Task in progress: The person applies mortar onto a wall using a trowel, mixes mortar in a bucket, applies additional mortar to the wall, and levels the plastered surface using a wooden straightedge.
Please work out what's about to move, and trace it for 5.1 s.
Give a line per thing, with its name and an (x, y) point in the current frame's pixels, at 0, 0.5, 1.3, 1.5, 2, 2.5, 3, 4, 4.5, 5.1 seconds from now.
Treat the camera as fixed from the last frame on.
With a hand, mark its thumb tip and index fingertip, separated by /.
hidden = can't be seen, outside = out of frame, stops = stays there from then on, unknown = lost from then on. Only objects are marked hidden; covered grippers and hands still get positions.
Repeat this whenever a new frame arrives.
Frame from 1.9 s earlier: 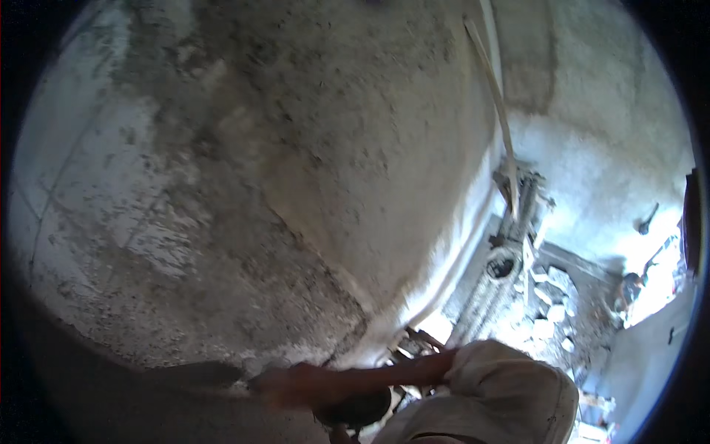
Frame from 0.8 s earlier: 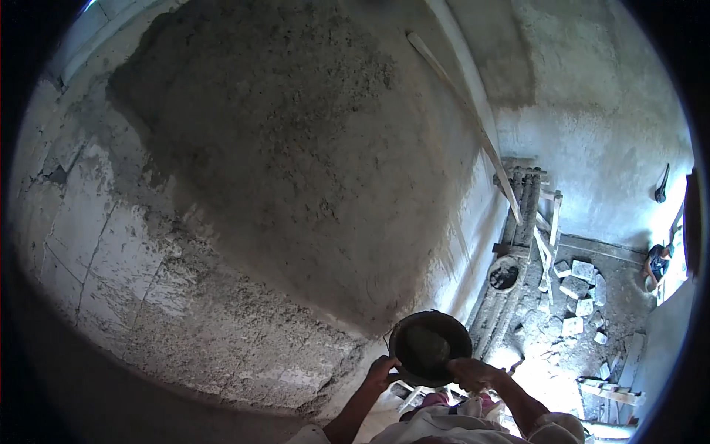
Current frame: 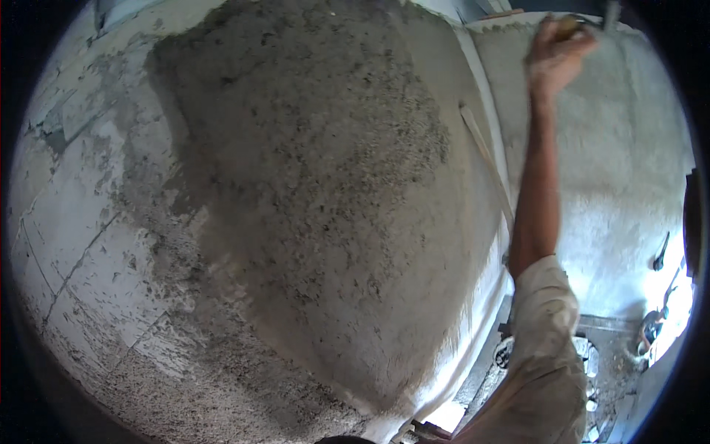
pointed trowel with wooden handle: (609, 19) (192, 382) (468, 410) (492, 401) (455, 434) (454, 410) (553, 232) (424, 245) (471, 332) (482, 339)
small black mortar bucket: (345, 441) outside (457, 394) (469, 401) (458, 413) (434, 394) (419, 386) (435, 360) (459, 326) (467, 326)
left hand: outside outside (424, 398)/(418, 395) (439, 404)/(433, 400) (431, 409)/(429, 404) (401, 404)/(400, 403) (394, 400)/(392, 396) (418, 378)/(412, 376) (437, 332)/(431, 331) (447, 329)/(444, 327)
right hand: (537, 19)/(564, 28) (265, 429)/(233, 401) (478, 420)/(480, 419) (497, 417)/(501, 417) (466, 443)/outside (469, 414)/(458, 423) (558, 258)/(545, 255) (435, 283)/(430, 262) (482, 343)/(482, 337) (491, 340)/(492, 346)

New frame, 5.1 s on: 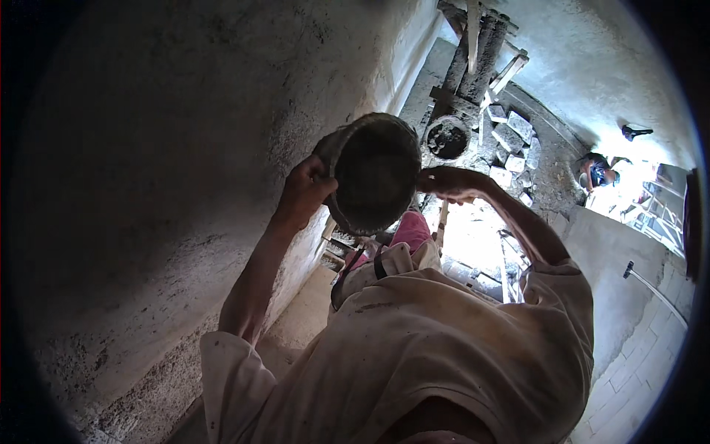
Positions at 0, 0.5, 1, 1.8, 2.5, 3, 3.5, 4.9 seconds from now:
pointed trowel with wooden handle: (402, 182) (387, 203) (429, 36) hidden (469, 338) (460, 359) (437, 346) (454, 329)
small black mortar bucket: (371, 173) (370, 178) (340, 158) (337, 195) (327, 273) (383, 293) (442, 326) (444, 305)
left hand: (331, 184)/(324, 180) (327, 191)/(318, 188) (312, 182)/(309, 181) (323, 242)/(315, 233) (299, 298)/(296, 292) (351, 318)/(350, 307) (423, 328)/(423, 321) (450, 300)/(453, 294)
right hand: (417, 191)/(419, 195) (410, 217)/(409, 223) (509, 99)/(472, 99) unknown

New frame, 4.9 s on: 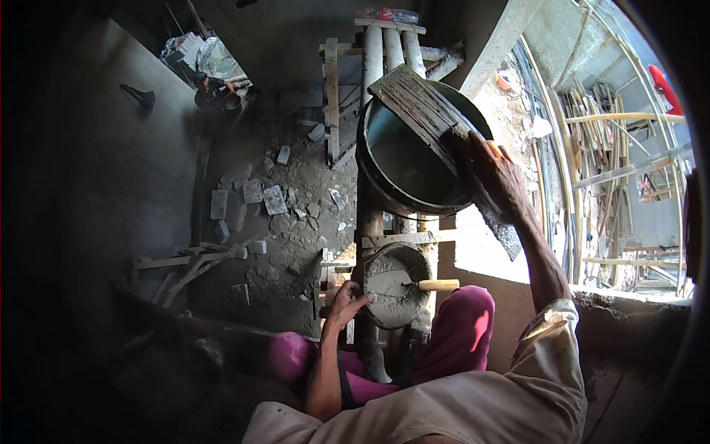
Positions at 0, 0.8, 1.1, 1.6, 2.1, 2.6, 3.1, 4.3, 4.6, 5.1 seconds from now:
long wooden plastering float: (457, 142) (410, 98) stops
translucent plastic cup: hidden hidden hidden hidden hidden hidden (471, 180) (451, 155) hidden hidden
left hand: (370, 295)/(361, 286) (391, 269)/(386, 257) (385, 265)/(382, 254) (386, 265)/(383, 254) (385, 265)/(383, 253) (384, 265)/(382, 253) (414, 265)/(414, 249) (396, 253)/(384, 239) (391, 250)/(389, 250) (390, 260)/(388, 256)
right hand: (476, 165)/(475, 134) (428, 172)/(416, 162) (426, 164)/(413, 153) (424, 173)/(412, 162) (418, 180)/(407, 171) (418, 183)/(408, 176) (475, 194)/(458, 171) (456, 175)/(455, 162) (460, 264)/(457, 252) (443, 300)/(442, 285)

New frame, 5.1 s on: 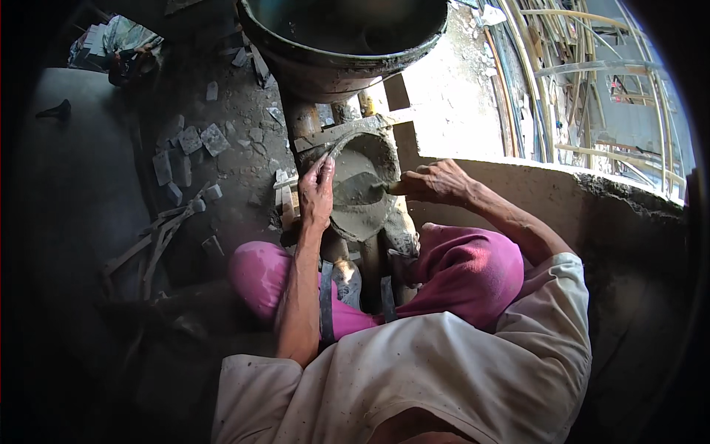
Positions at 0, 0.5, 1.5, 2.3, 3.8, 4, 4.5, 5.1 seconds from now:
pointed trowel with wooden handle: (375, 186) (384, 156) (369, 135) (357, 147) (366, 161) (374, 137) (367, 167) (373, 144)
left hand: (330, 157)/(330, 153) (302, 164)/(314, 166) (296, 167)/(305, 164) (299, 164)/(311, 163) (318, 165)/(321, 162) stops
right hand: (414, 196)/(408, 177) (411, 178)/(398, 167) (410, 164)/(389, 146) (395, 168)/(370, 153) (397, 186)/(383, 165) (416, 162)/(398, 140) (413, 183)/(387, 173) (413, 171)/(391, 159)

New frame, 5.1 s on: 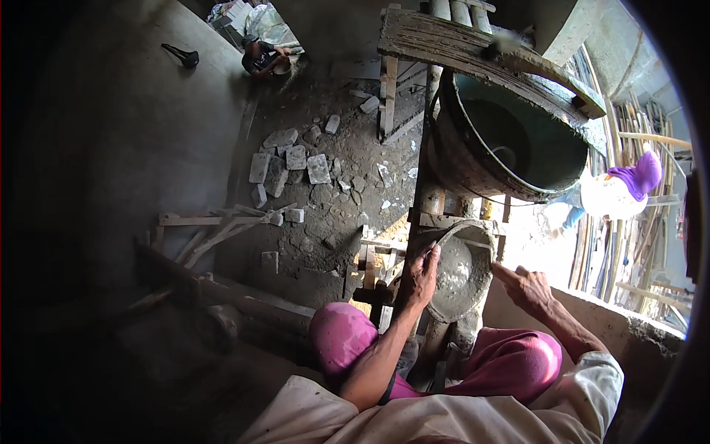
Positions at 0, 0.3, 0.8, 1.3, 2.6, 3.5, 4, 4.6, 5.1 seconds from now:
pointed trowel with wooden handle: (487, 250) (463, 281) (478, 247) (485, 259) (515, 283) outside hidden hidden hidden
small black mortar bucket: (457, 271) (457, 271) (457, 271) (457, 271) (453, 272) outside hidden hidden hidden
left hand: (436, 250)/(436, 248) (428, 247)/(430, 264) (431, 246)/(433, 254) (432, 243)/(431, 252) (429, 278)/(414, 257) outside unknown
right hand: (507, 283)/(494, 267) (493, 301)/(471, 294) (494, 274)/(490, 264) (493, 286)/(493, 271) (533, 319)/(532, 294) unknown

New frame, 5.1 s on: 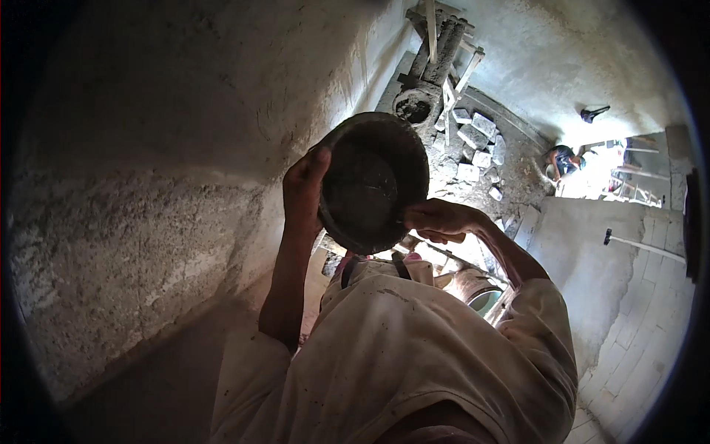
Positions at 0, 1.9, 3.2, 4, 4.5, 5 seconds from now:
pointed trowel with wooden handle: (389, 212) hidden hidden outside (405, 46) (392, 85)
small black mortar bucket: (371, 182) (304, 118) (312, 96) (326, 64) (379, 32) (376, 50)
left hand: (325, 151)/(335, 150) (284, 136)/(268, 133) (267, 105)/(273, 107) (272, 69)/(281, 72) (343, 20)/(345, 27) (342, 35)/(343, 45)

